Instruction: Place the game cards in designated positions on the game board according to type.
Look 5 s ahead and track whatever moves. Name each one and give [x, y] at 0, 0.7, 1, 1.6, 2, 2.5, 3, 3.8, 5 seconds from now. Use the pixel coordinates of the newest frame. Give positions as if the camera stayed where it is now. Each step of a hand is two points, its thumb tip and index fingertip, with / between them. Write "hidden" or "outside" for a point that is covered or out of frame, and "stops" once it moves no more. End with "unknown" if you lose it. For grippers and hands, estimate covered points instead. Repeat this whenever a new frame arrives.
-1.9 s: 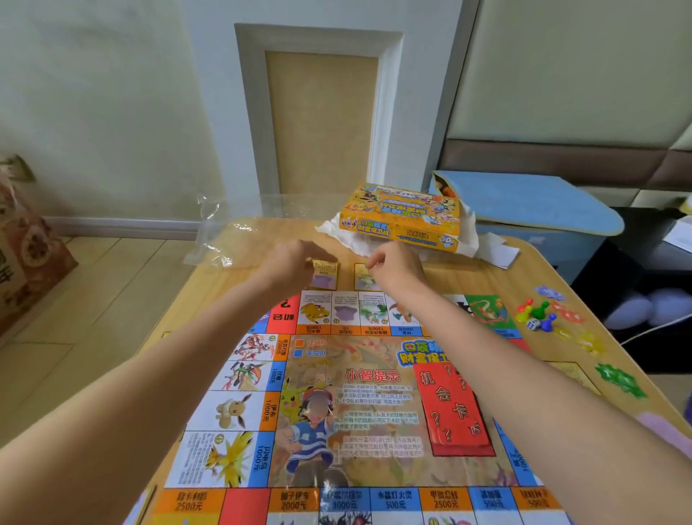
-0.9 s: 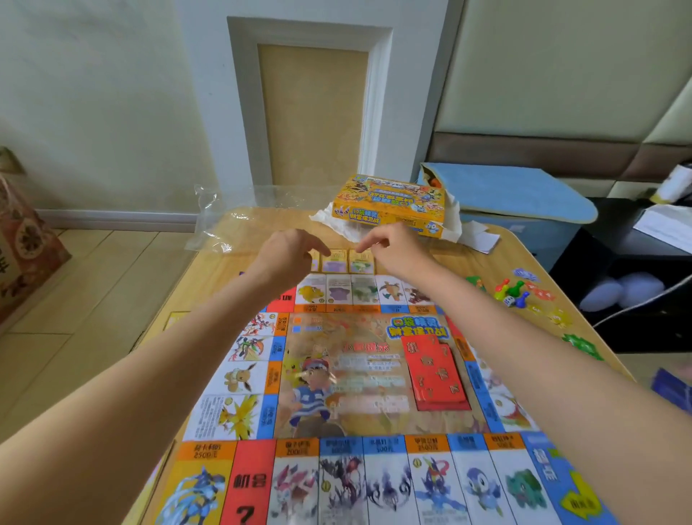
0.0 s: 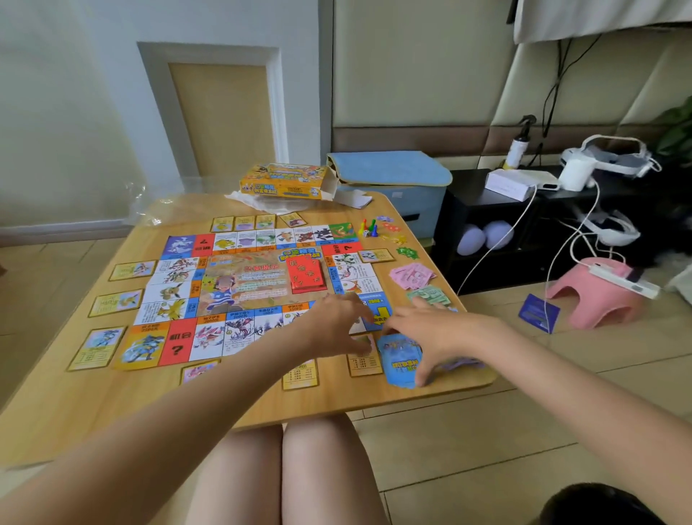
stack of blue cards: [400, 359] [380, 276] [343, 266] [278, 248] [269, 241] [263, 229] [262, 192] [254, 197] [248, 200]
blue card with black creature: hidden hidden hidden [308, 240] [297, 258] [333, 210] [319, 202] hidden hidden
left hand: [371, 343]/[372, 316] [359, 258]/[374, 277] [334, 247]/[355, 257] [286, 245]/[290, 243] [286, 258]/[287, 246] [273, 241]/[274, 229] [267, 203]/[269, 192] [259, 207]/[260, 196] [260, 203]/[267, 200]
right hand: [412, 384]/[385, 330] [376, 307]/[377, 273] [337, 288]/[338, 259] [324, 240]/[311, 234] [318, 235]/[307, 230] [333, 206]/[327, 201] [322, 205]/[316, 196] [298, 215]/[289, 213] [284, 214]/[280, 210]

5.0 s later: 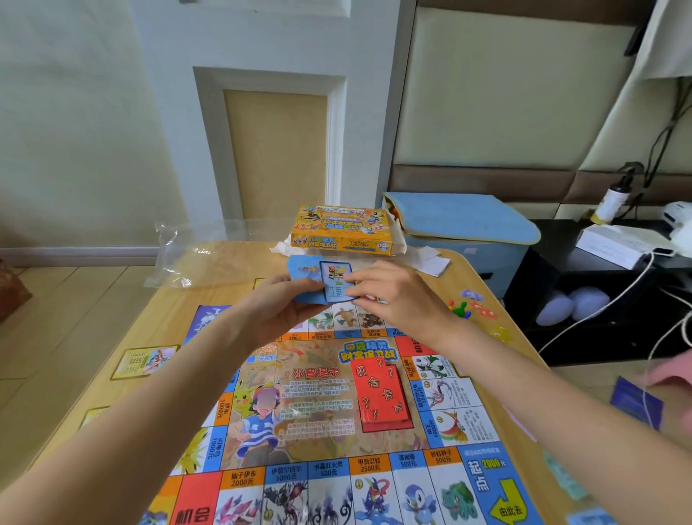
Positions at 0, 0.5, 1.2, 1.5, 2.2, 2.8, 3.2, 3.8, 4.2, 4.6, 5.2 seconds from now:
stack of blue cards: [307, 278] [314, 269] [208, 269] [128, 322] [101, 333] [96, 331] [97, 336] [109, 338] [112, 333] [188, 340] [244, 334]
blue card with red and green creature: [337, 281] [342, 283] [243, 282] [179, 342] [125, 390] [101, 400] [101, 400] [104, 391] [110, 393] [107, 392] [104, 391]
blue card with pale creature: hidden hidden hidden hidden hidden hidden hidden hidden hidden [214, 327] [282, 352]
yellow card with brown fox: [112, 424] [112, 424] [112, 424] [112, 424] [112, 424] [94, 436] [114, 425] [119, 421] stops
left hand: [323, 283]/[333, 280] [328, 282]/[330, 271] [222, 286]/[224, 273] [137, 342]/[144, 322] [105, 346]/[104, 332] [97, 346]/[98, 326] [99, 353]/[101, 330] [111, 354]/[111, 332] [122, 349]/[123, 331] [205, 335]/[217, 338] [269, 346]/[273, 343]
right hand: [354, 300]/[349, 293] [355, 264]/[346, 249] [256, 278]/[268, 269] [197, 332]/[199, 325] [141, 378]/[151, 368] [89, 452]/[101, 429] [103, 444]/[120, 408] [107, 442]/[120, 392] [130, 402]/[144, 378] [220, 337]/[235, 335] [293, 359]/[281, 344]

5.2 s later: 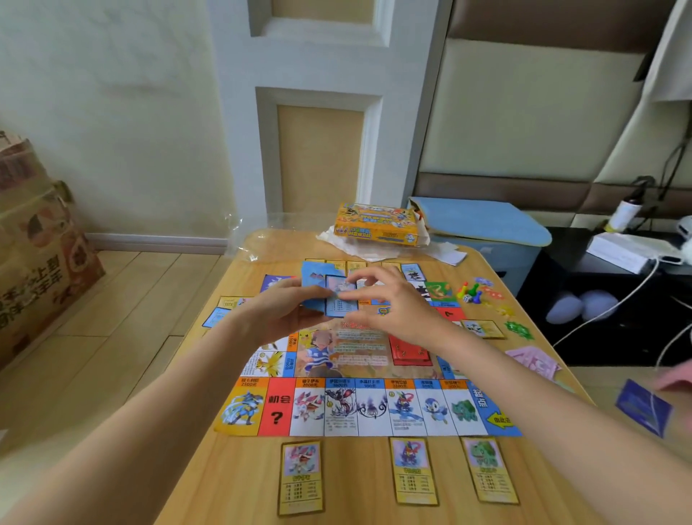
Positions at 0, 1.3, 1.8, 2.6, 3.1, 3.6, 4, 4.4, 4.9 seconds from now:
stack of blue cards: [316, 283] [212, 275] [247, 276] [291, 278] [314, 285] [323, 271] [332, 258] stops
blue card with pale creature: [342, 297] [248, 281] stops
blue card with orange creature: hidden hidden [261, 271] [316, 299] [321, 325] [386, 269] [371, 266] [375, 269] [376, 269]
left hand: [333, 291]/[334, 291] [221, 278]/[218, 273] [254, 271]/[262, 275] [309, 295]/[310, 290] [319, 309]/[320, 301] [331, 280]/[331, 274] [340, 268]/[338, 262] stops
right hand: [352, 298]/[342, 290] [258, 275]/[259, 269] [265, 274]/[271, 266] [337, 277]/[334, 268] [336, 332]/[328, 297] [397, 265]/[397, 263] [379, 267]/[384, 265] [377, 269]/[385, 268] [393, 273]/[390, 267]

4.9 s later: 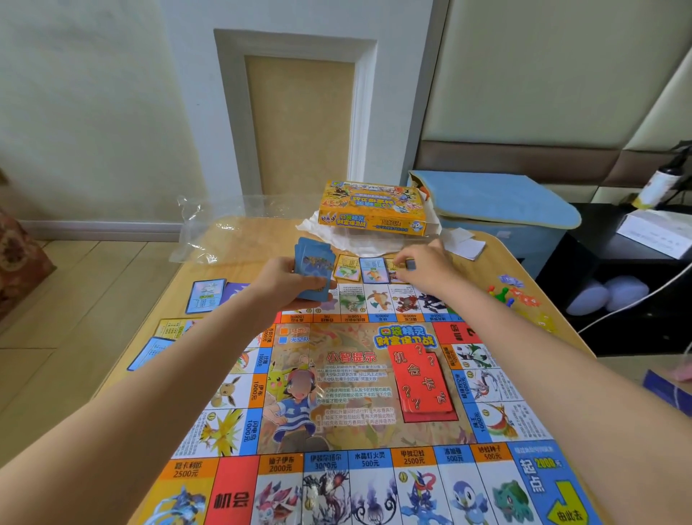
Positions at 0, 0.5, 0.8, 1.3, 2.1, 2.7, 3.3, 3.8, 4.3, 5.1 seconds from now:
stack of blue cards: [314, 267] [310, 271] [306, 270] [306, 284] [299, 311] [303, 325] [69, 357] [61, 362] [63, 358] [84, 341]
blue card with red and green creature: [151, 352] [151, 352] [151, 352] [151, 352] [151, 352] [151, 352] [151, 352] [151, 352] [151, 352] [156, 366]
blue card with yellow bird: hidden hidden hidden [318, 276] [340, 342] [327, 395] [112, 447] [125, 447] stops
left hand: [325, 280]/[322, 272] [321, 283]/[319, 275] [316, 283]/[314, 276] [326, 292]/[323, 289] [326, 332]/[325, 328] [318, 357]/[316, 349] [105, 369]/[95, 358] [96, 376]/[83, 366] [98, 371]/[86, 360] [112, 353]/[108, 340]
right hand: [396, 273]/[391, 265] [400, 265]/[388, 260] [352, 267]/[354, 261] [324, 266]/[334, 273] [379, 297]/[359, 290] [354, 389]/[335, 353] [143, 421]/[156, 414] [168, 388]/[168, 389] [158, 388]/[163, 374] [168, 353]/[159, 342]

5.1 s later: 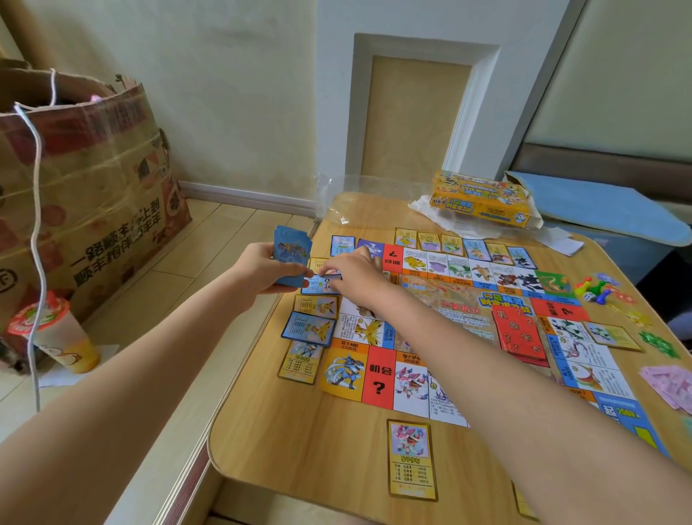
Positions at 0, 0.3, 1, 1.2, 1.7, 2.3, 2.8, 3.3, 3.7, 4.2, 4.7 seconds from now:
stack of blue cards: [291, 254] [293, 255] [295, 255] [297, 253] [303, 254] [406, 294] [442, 279] [457, 275] [454, 283] [507, 252] [492, 226]
blue card with orange and white creature: hidden hidden hidden hidden hidden [428, 292] [479, 299] [491, 317] [479, 330] [533, 295] [572, 234]
left hand: [309, 265]/[300, 258] [312, 267]/[302, 260] [312, 264]/[305, 257] [314, 263]/[308, 255] [319, 263]/[312, 255] [425, 298]/[428, 305] [456, 283]/[467, 294] [471, 296]/[470, 295] [469, 302]/[464, 303] [521, 262]/[516, 264] [499, 232]/[496, 233]
right hand: [328, 277]/[318, 270] [327, 278]/[320, 267] [320, 306]/[318, 298] [326, 287]/[322, 280] [317, 312]/[314, 297] [417, 297]/[421, 290] [500, 311]/[469, 302] [495, 310]/[491, 285] [484, 332]/[479, 301] [532, 285]/[531, 275] [566, 232]/[549, 231]

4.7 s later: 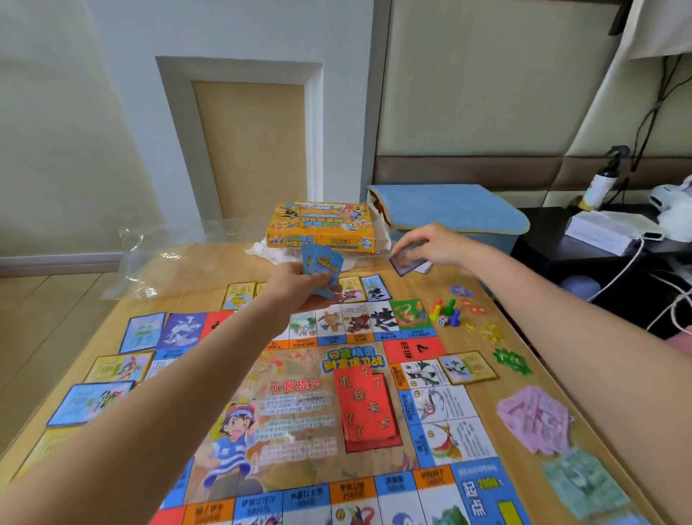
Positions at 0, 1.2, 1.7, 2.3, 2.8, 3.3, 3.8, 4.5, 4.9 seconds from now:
stack of blue cards: [321, 267] [321, 301] [288, 331] [269, 333] [292, 479] [322, 498] [303, 467] [261, 453] [256, 507]
blue card with orange and white creature: [408, 259] hidden [400, 292] stops
blue card with penguin: hidden [353, 307] [331, 353] [313, 375] outside outside outside stops
blue card with dark red bird: hidden hidden hidden hidden hidden hidden [344, 468] [347, 458] [342, 493]
left hand: [330, 274]/[329, 274] [329, 296]/[337, 309] [300, 330]/[318, 343] [288, 361]/[294, 362] [301, 522]/[309, 510] outside [318, 462]/[341, 482] [282, 453]/[292, 466] [268, 503]/[284, 516]
right hand: [405, 254]/[389, 256] [361, 299]/[360, 305] [368, 365]/[334, 348] [332, 390]/[334, 362] outside outside [374, 442]/[362, 441] [366, 457]/[360, 396] [358, 493]/[355, 463]

